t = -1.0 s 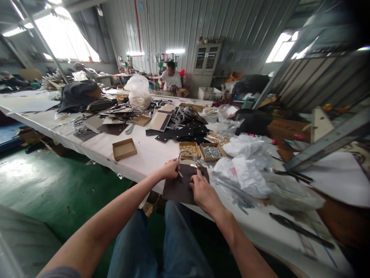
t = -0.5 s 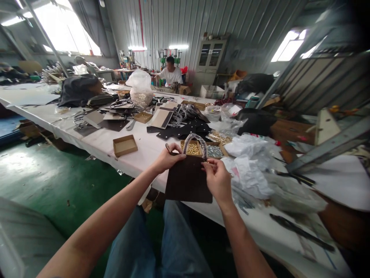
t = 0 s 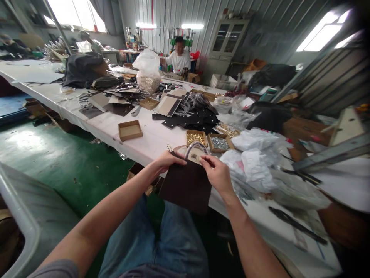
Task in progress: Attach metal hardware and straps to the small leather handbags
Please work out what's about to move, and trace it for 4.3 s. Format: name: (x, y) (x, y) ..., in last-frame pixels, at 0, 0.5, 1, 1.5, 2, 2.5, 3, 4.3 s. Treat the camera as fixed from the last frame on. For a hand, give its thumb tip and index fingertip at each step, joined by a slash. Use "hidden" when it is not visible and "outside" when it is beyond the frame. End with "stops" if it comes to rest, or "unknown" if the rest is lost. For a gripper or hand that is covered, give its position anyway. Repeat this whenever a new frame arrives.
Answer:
brown leather handbag panel with handle: (187, 184) (188, 192) (186, 189) (185, 191) (185, 192) (185, 193) stops
small gold clasp: hidden (200, 167) (199, 174) (195, 175) (194, 176) (193, 175) stops
left hand: (188, 164)/(185, 158) (188, 172)/(186, 165) (188, 168)/(185, 163) (186, 168)/(185, 166) (188, 167)/(186, 166) (187, 169)/(185, 167) (186, 169)/(184, 166) (182, 171)/(181, 168)
right hand: (202, 160)/(201, 158) (201, 168)/(200, 164) (200, 176)/(200, 174) (201, 178)/(198, 176) (199, 178)/(195, 177) (196, 177)/(192, 178) (195, 178)/(193, 178) (194, 178)/(192, 174)

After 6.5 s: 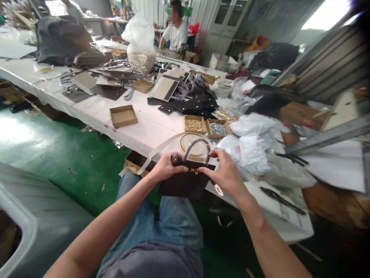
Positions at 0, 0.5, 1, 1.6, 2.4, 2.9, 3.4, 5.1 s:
brown leather handbag panel with handle: (185, 178) (187, 182) (185, 185) (183, 193) (177, 200) (177, 191) (173, 185) (254, 223)
small gold clasp: (195, 171) (193, 188) (186, 190) (184, 196) (181, 192) (181, 182) (178, 171) hidden
left hand: (189, 170)/(186, 162) (185, 182)/(177, 166) (180, 182)/(170, 172) (180, 191)/(175, 184) (177, 187)/(173, 180) (174, 177)/(164, 179) (167, 169)/(164, 172) outside/(248, 231)
right hand: (199, 166)/(209, 157) (197, 183)/(200, 185) (193, 183)/(195, 188) (191, 191)/(185, 189) (187, 188)/(181, 187) (189, 175)/(191, 158) (194, 186)/(187, 179) (250, 232)/(252, 222)

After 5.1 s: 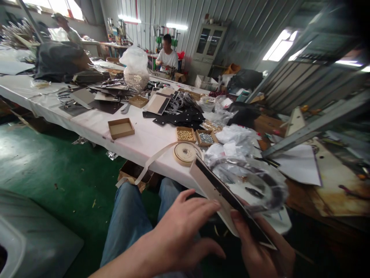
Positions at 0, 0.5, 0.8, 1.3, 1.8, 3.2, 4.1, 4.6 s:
brown leather handbag panel with handle: (234, 205) (225, 229) (218, 246) (190, 218) (188, 207) (198, 165) (200, 172) (197, 169)
left hand: (228, 260)/(227, 205) outside/(204, 245) outside/(188, 252) (170, 228)/(188, 215) (181, 201)/(184, 197) (193, 157)/(193, 154) (194, 164)/(196, 162) (191, 160)/(192, 157)

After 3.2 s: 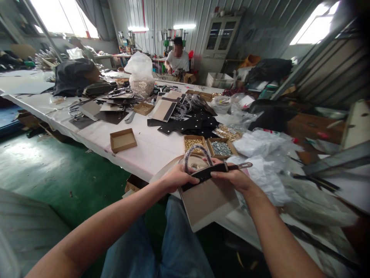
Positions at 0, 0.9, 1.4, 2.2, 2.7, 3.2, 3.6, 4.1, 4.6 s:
brown leather handbag panel with handle: (208, 195) (212, 208) (207, 200) (207, 196) (205, 197) (203, 198) (206, 198) (199, 181) (197, 183)
left hand: (201, 184)/(202, 179) (202, 196)/(205, 192) (199, 188)/(200, 182) (196, 183)/(197, 177) (194, 183)/(194, 178) (194, 183)/(192, 178) (197, 185)/(196, 179) (188, 169)/(186, 166) (186, 169)/(179, 168)
right hand: (212, 173)/(205, 160) (213, 183)/(207, 174) (209, 178)/(201, 166) (207, 174)/(201, 167) (204, 175)/(197, 163) (202, 174)/(198, 159) (207, 175)/(203, 156) (196, 161)/(199, 159) (193, 164)/(197, 162)

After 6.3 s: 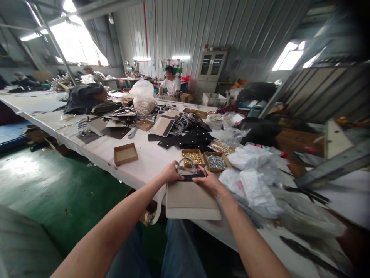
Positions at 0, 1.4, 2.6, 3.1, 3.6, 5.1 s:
left hand: (183, 179)/(179, 165) (184, 178)/(184, 178) stops
right hand: (194, 178)/(197, 167) (212, 185)/(213, 180) (242, 197)/(242, 194) (302, 205)/(300, 204) (299, 206)/(291, 202) (307, 206)/(299, 201)

